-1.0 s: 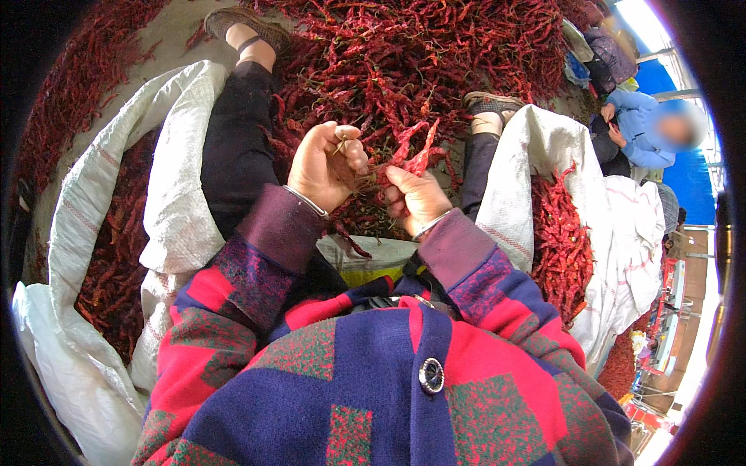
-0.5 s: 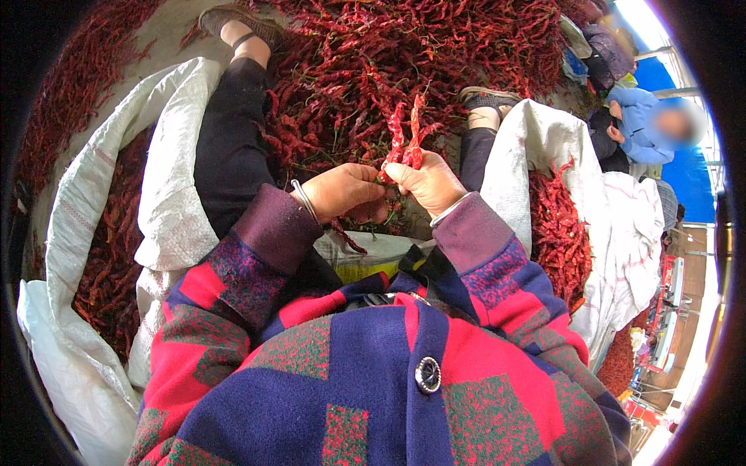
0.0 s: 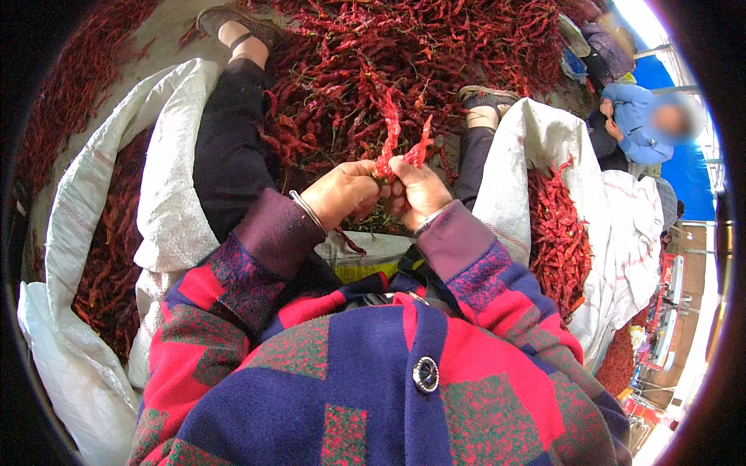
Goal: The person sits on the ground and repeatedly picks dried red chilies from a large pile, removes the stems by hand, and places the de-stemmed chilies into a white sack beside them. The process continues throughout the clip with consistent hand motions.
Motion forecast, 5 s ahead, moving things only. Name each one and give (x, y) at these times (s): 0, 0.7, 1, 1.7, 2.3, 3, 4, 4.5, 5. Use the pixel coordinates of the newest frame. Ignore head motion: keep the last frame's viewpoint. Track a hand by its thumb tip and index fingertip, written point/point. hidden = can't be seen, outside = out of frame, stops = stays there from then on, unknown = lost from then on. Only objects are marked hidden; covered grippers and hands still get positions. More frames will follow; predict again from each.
bunch of dried red chilies: (402, 148) (410, 155) (409, 150) (420, 148) (457, 102) (463, 172) (383, 142) (399, 160) (367, 158)
dark red chili with stem: (351, 242) (351, 242) (351, 242) (351, 242) (351, 242) (351, 242) (350, 193) (349, 172) hidden
left hand: (376, 192)/(392, 184) (381, 189)/(396, 184) (390, 190)/(403, 182) (391, 200)/(407, 191) (408, 147)/(411, 146) (328, 229)/(328, 224) (369, 162)/(376, 164) (348, 149)/(360, 127) (343, 135)/(351, 121)
right hand: (393, 159)/(386, 170) (398, 171)/(396, 167) (393, 176)/(400, 169) (411, 168)/(400, 165) (421, 132)/(431, 126) (446, 178)/(440, 178) (363, 178)/(360, 165) (382, 175)/(379, 174) (341, 188)/(338, 177)

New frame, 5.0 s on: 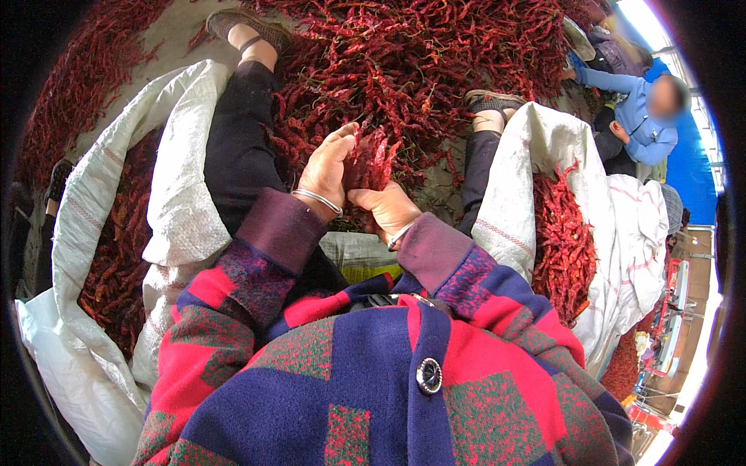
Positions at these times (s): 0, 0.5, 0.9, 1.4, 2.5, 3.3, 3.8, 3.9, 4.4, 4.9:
bunch of dried red chilies: (373, 161) (393, 152) (422, 156) (426, 167) hidden hidden hidden hidden hidden hidden
left hand: (350, 138)/(358, 124) (358, 130)/(351, 119) (388, 189)/(393, 195) (393, 237)/(404, 232) (355, 244)/(348, 242) (362, 232)/(355, 228) (391, 200)/(395, 203) (394, 197)/(401, 205) (387, 181)/(390, 185) (383, 244)/(381, 239)
right hand: (347, 190)/(345, 179) (368, 177)/(367, 173) (404, 176)/(402, 167) (422, 184)/(414, 183) (424, 167)/(417, 168) (390, 181)/(396, 178) (419, 167)/(419, 163) (410, 167)/(413, 163) (409, 164)/(411, 164) (274, 77)/(267, 80)

